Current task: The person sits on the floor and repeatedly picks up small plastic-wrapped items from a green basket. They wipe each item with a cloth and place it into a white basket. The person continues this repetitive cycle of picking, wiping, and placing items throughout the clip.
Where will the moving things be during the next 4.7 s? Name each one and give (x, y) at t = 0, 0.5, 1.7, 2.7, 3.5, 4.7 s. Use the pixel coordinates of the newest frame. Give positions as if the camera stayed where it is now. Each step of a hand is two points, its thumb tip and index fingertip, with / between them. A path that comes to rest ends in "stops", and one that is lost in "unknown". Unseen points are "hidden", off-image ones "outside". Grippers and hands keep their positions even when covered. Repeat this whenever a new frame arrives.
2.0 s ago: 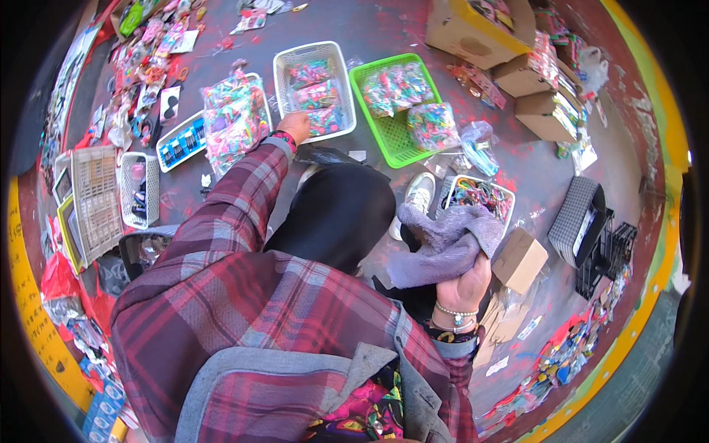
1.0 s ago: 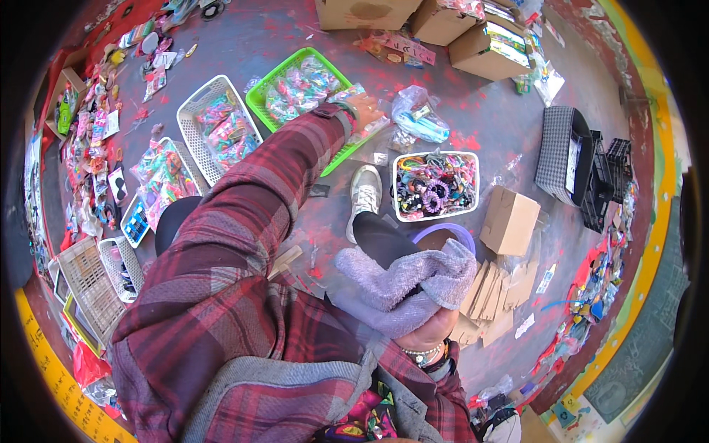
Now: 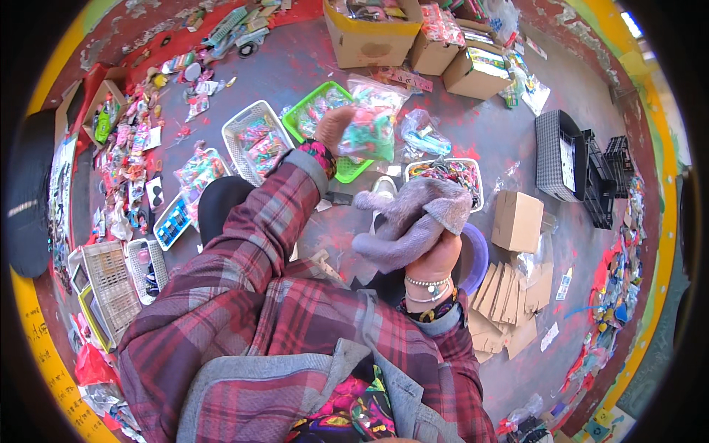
purple-grey cloth: (412, 219) (381, 224) (362, 233) (371, 235) (284, 276) (386, 217)
clear bag of green and pink hair accessories: (370, 120) (258, 289) (227, 376) (229, 372) (233, 305) (141, 254)
left hand: (355, 107)/(382, 108) (275, 145)/(327, 148) (276, 189)/(319, 197) (283, 178)/(323, 153) (293, 200)/(325, 191) (168, 147)/(209, 125)
right hand: (460, 209)/(429, 193) (353, 248)/(350, 214) (380, 195)/(362, 201) (360, 240)/(368, 217) (297, 284)/(269, 257) (407, 192)/(398, 181)

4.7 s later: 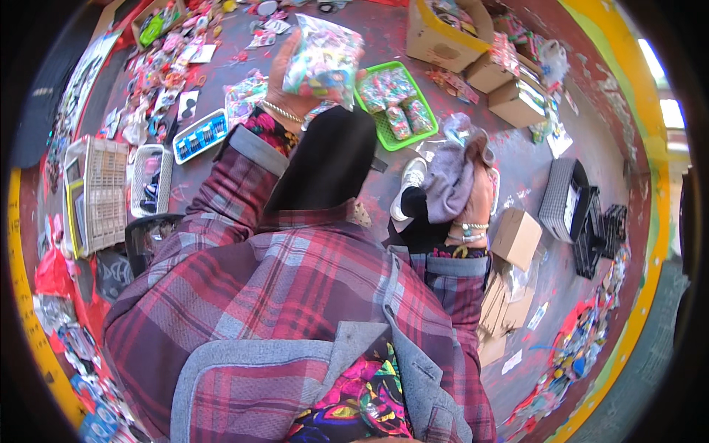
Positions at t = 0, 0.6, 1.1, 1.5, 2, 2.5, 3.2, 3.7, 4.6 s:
purple-grey cloth: (452, 172) (440, 172) (438, 171) (438, 172) hidden hidden hidden (502, 177) (444, 193)
clear bag of green and pink hair accessories: (323, 61) (322, 99) (334, 106) (331, 111) stops
clear bag of multicolored hair accessories: (398, 122) (398, 122) (398, 122) (398, 122) (398, 122) (405, 131) (405, 110) (415, 120) (398, 197)
left hand: (300, 30)/(346, 34) (320, 111)/(318, 100) (331, 113)/(335, 97) (321, 115)/(321, 111) (357, 95)/(359, 92) (399, 128)/(406, 125) (422, 115)/(423, 114) (409, 83)/(437, 106) (419, 146)/(428, 161)
right hand: (478, 154)/(468, 147) (467, 148)/(455, 142) (462, 154)/(448, 152) (462, 155)/(447, 153) unknown

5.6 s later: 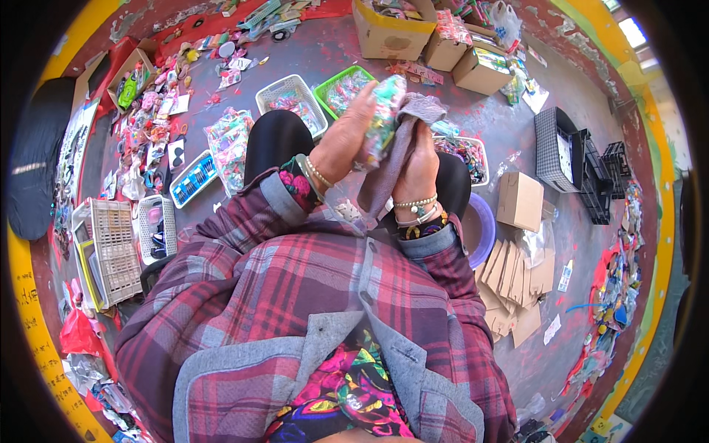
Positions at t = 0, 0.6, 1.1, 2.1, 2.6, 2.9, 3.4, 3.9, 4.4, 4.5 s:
purple-grey cloth: (399, 150) (341, 146) (405, 132) (394, 152) (394, 152) (395, 152) (395, 135) (420, 129) (429, 134) (429, 133)
clear bag of multicolored hair accessories: (380, 122) (380, 88) (361, 139) (262, 121) (285, 103) (291, 110) (300, 99) (311, 88) stops
left hand: (368, 100)/(381, 90) (331, 114)/(363, 108) (351, 115)/(381, 108) (259, 114)/(264, 112) (295, 116)/(303, 101) (297, 124)/(301, 109) (322, 94)/(326, 89) (386, 112)/(391, 109) (381, 118)/(388, 115) (380, 119)/(386, 116)
right hand: (431, 122)/(407, 107) (358, 151)/(348, 114) (410, 99)/(403, 94) (417, 118)/(407, 117) (415, 130)/(401, 127) (416, 132)/(403, 133) (419, 132)/(398, 129) (451, 131)/(424, 128) (458, 138)/(435, 134) (457, 137)/(434, 132)

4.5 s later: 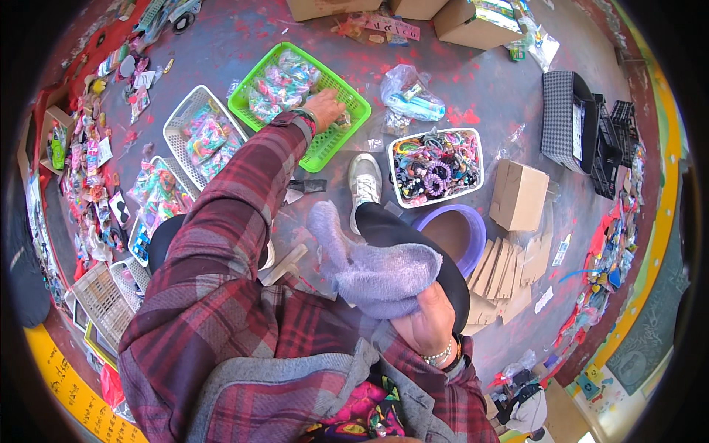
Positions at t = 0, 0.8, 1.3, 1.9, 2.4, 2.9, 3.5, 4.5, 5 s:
purple-grey cloth: (379, 271) (439, 367) (432, 365) (417, 434) (392, 390) (345, 435) (336, 349) (331, 422) (343, 442)
clear bag of multicolored hair accessories: (340, 115) (206, 243) (203, 339) (250, 343) (238, 383) (271, 440) (227, 442) (215, 437) (223, 421)
left hand: (330, 114)/(338, 107) (162, 230)/(234, 166) (158, 329)/(183, 287) (195, 321)/(238, 304) (184, 369)/(233, 341) (221, 431)/(278, 420) (165, 433)/(207, 427) (163, 427)/(201, 419) (157, 411)/(204, 395)
right hand: (428, 285)/(390, 260) (513, 390)/(493, 356) (458, 380)/(432, 343) outside (464, 403)/(444, 391) outside/(321, 421) (369, 356)/(342, 332) (373, 436)/(361, 424) (293, 432)/outside

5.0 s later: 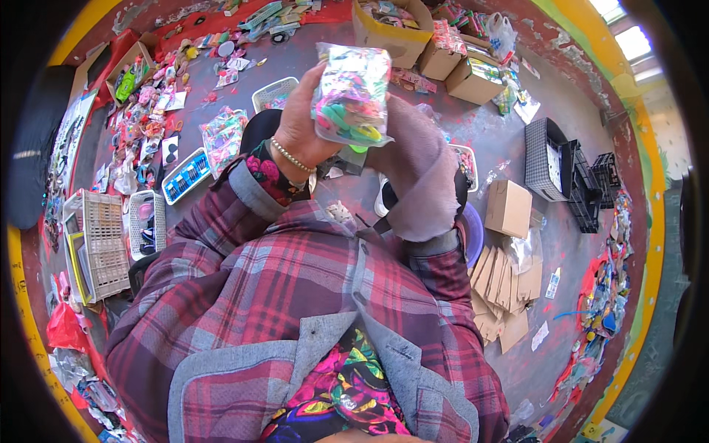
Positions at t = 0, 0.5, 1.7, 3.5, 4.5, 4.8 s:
purple-grey cloth: (419, 168) (429, 153) (416, 156) (335, 154) (368, 132) (379, 143)
clear bag of multicolored hair accessories: (352, 96) (335, 114) (362, 150) hidden (294, 106) (232, 95)
left hand: (326, 61)/(371, 64) (316, 84)/(347, 85) (347, 112)/(378, 121) (352, 138)/(359, 122) (280, 78)/(315, 78) (217, 86)/(230, 80)
right hand: (385, 139)/(388, 107) (429, 136)/(423, 109) (397, 127)/(403, 125) (346, 143)/(345, 115) (393, 120)/(381, 114) (400, 128)/(388, 124)

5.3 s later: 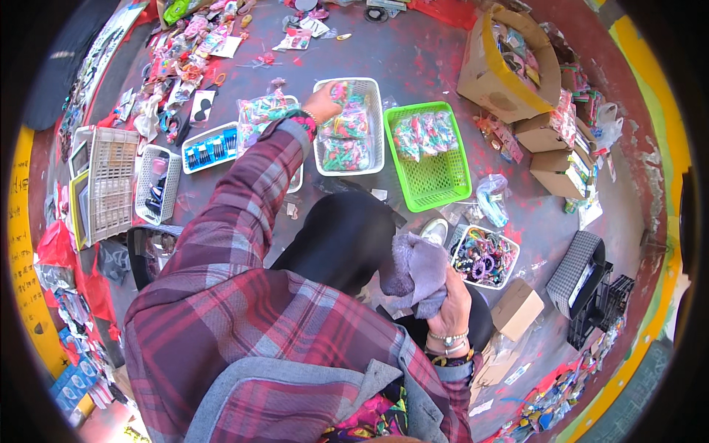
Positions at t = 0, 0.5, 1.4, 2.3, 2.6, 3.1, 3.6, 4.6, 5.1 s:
purple-grey cloth: (415, 272) (424, 275) (439, 286) (439, 288) (482, 276) (493, 325) (410, 362) (462, 305) (471, 345)
clear bag of orange, yellow and green hair accessories: (408, 138) (408, 138) (413, 135) (424, 149) (428, 220) (389, 305) (433, 333) (408, 366) (440, 398)
left hand: (335, 106)/(336, 84) (342, 115)/(348, 93) (406, 156)/(413, 151) (419, 109)/(439, 120) (388, 149)/(435, 158) (370, 209)/(425, 222) (416, 285)/(442, 298) (412, 282)/(450, 298) (450, 354)/(475, 301)
right hand: (449, 265)/(433, 254) (459, 269)/(441, 260) (471, 286)/(450, 275) (476, 288)/(463, 272) (513, 300)/(511, 271) (524, 355)/(532, 331) (378, 370)/(382, 360) (464, 303)/(459, 276) (485, 344)/(484, 317)

